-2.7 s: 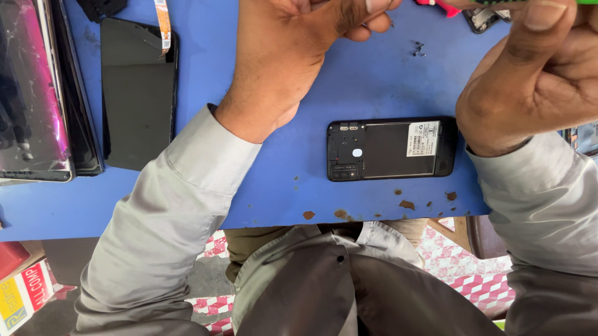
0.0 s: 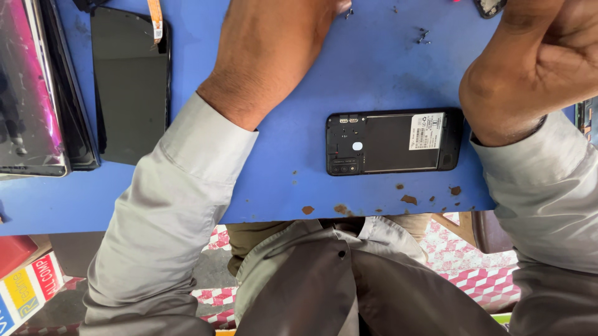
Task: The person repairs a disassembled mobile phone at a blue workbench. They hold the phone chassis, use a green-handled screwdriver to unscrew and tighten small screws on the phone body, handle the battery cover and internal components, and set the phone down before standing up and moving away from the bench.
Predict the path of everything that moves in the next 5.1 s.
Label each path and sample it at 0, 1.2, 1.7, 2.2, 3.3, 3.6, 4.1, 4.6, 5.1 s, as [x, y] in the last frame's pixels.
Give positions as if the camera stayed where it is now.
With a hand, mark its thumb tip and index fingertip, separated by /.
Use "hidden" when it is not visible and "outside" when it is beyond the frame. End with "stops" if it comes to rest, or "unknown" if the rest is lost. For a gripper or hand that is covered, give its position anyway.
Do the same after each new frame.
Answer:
right hand: outside/[500, 32] outside/[506, 47] outside/[495, 26] [539, 10]/[495, 52] [527, 16]/[485, 29] outside/[517, 33] [553, 8]/[519, 68] [566, 3]/[514, 21] [549, 2]/[512, 45]

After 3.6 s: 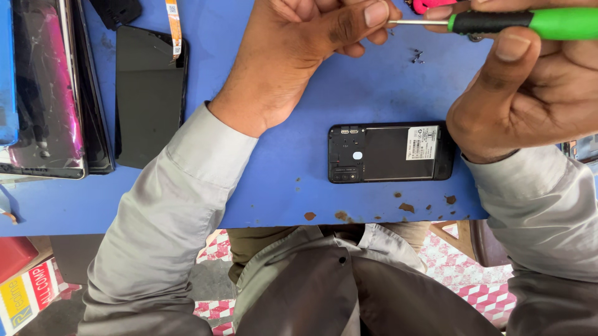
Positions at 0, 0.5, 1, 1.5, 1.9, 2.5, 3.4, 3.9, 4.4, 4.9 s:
green and black screwdriver: [547, 22] [559, 19] [537, 13] [552, 18] [556, 18] [547, 7] [500, 5] [522, 49] [444, 222] [419, 201]
left hand: [376, 12]/[379, 16] [361, 15]/[376, 22] [377, 11]/[378, 39] [368, 6]/[387, 10] [373, 3]/[377, 37] [373, 9]/[390, 2] [381, 4]/[385, 30] [413, 78]/[401, 69] [350, 212]/[373, 195] [340, 203]/[363, 186]
right hand: [539, 27]/[502, 56] [532, 36]/[506, 87] [542, 32]/[499, 46] [528, 31]/[499, 67] [535, 22]/[507, 77] [541, 16]/[508, 70] [529, 3]/[565, 17] [522, 64]/outside [430, 198]/[518, 237] [402, 184]/[455, 198]

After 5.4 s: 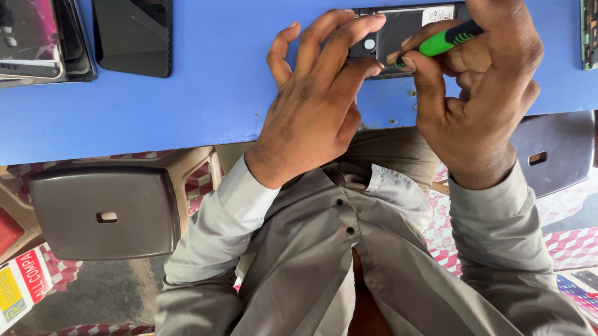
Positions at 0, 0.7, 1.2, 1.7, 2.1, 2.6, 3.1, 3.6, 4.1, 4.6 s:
green and black screwdriver: [434, 45] [430, 44] [474, 36] [466, 76] [453, 66] [428, 53] [422, 54] [418, 57] stops
left hand: [345, 104]/[369, 76] [351, 101]/[365, 80] [366, 87]/[364, 82] [366, 81]/[359, 79] [376, 84]/[367, 75] [340, 96]/[365, 70] [341, 98]/[364, 72] [345, 97]/[363, 73] [360, 88]/[364, 68] [364, 86]/[364, 68]
right hand: [416, 49]/[477, 6] [413, 54]/[477, 4] [450, 40]/outside [436, 70]/[454, 52] [427, 68]/[524, 33] [416, 54]/[458, 10] [408, 55]/[455, 17] [400, 56]/[455, 19] stops

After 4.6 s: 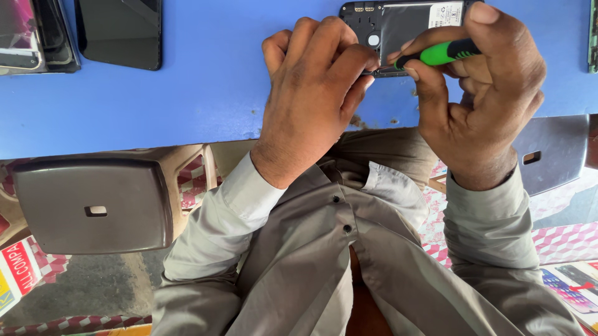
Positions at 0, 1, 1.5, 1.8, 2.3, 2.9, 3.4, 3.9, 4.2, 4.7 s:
green and black screwdriver: [435, 55] [435, 58] [434, 56] [431, 53] [425, 52] [420, 45] [448, 26] [444, 40] [454, 35] [474, 24]
left hand: [372, 83]/[373, 64] [372, 78]/[374, 68] [372, 78]/[374, 66] [373, 79]/[376, 62] [371, 83]/[376, 57] [371, 80]/[374, 52] [329, 42]/[341, 25] [317, 26]/[318, 28] [321, 24]/[322, 26] [333, 23]/[335, 20]
right hand: [414, 55]/[484, 18] [415, 56]/[493, 11] [412, 57]/[483, 16] [413, 57]/[476, 14] [402, 63]/[460, 19] [402, 49]/[434, 5] [416, 50]/outside [404, 71]/[466, 7] [428, 55]/outside [454, 16]/outside

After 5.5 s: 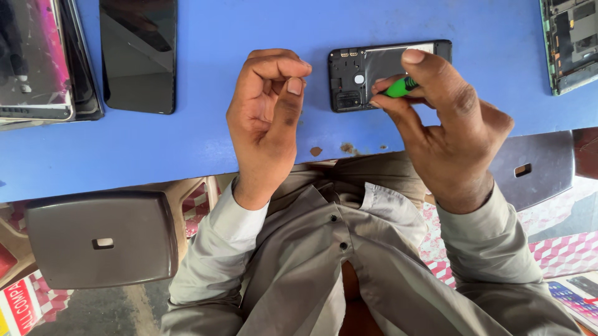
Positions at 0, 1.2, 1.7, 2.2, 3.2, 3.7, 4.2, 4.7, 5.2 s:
green and black screwdriver: [397, 89] [497, 14] [480, 26] [484, 27] [476, 171] [473, 170] [464, 163] [460, 162] [387, 152]
right hand: [377, 89]/[413, 51] [471, 23]/outside [459, 50]/[535, 16] [465, 48]/[547, 10] [444, 171]/[435, 151] [439, 170]/[439, 142] [431, 160]/[420, 145] [427, 157]/[550, 158] [393, 167]/[399, 135]

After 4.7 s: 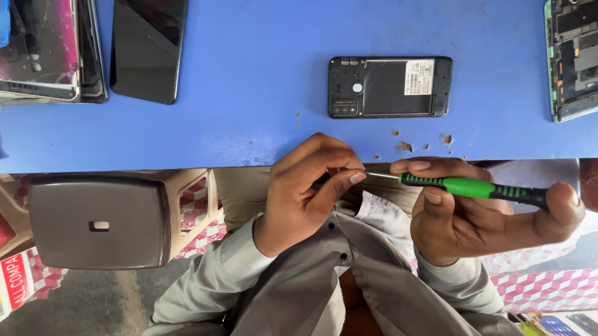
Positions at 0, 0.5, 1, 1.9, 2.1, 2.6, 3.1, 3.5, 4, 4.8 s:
green and black screwdriver: [467, 188] [393, 170] [412, 143] [392, 95] [411, 90] [394, 105] [384, 108] [398, 104] [416, 98] [471, 67]
tiny screw: [365, 173] hidden hidden hidden hidden hidden hidden hidden [338, 118] hidden
left hand: [359, 173]/[357, 167] [331, 165]/[335, 144] [300, 126]/[304, 116] [307, 128]/[327, 92] [302, 130]/[321, 97] [296, 140]/[318, 115] [295, 141]/[313, 118] [310, 129]/[319, 116] [334, 122]/[324, 118] [312, 93]/[312, 81]
right hand: [434, 179]/[561, 192] [397, 186]/[406, 154] [394, 151]/[426, 136] [367, 97]/[400, 99] [381, 84]/[386, 71] [371, 108]/[373, 96] [364, 109]/[361, 106] [374, 107]/[374, 97] [385, 106]/[389, 85] [445, 72]/[473, 57]

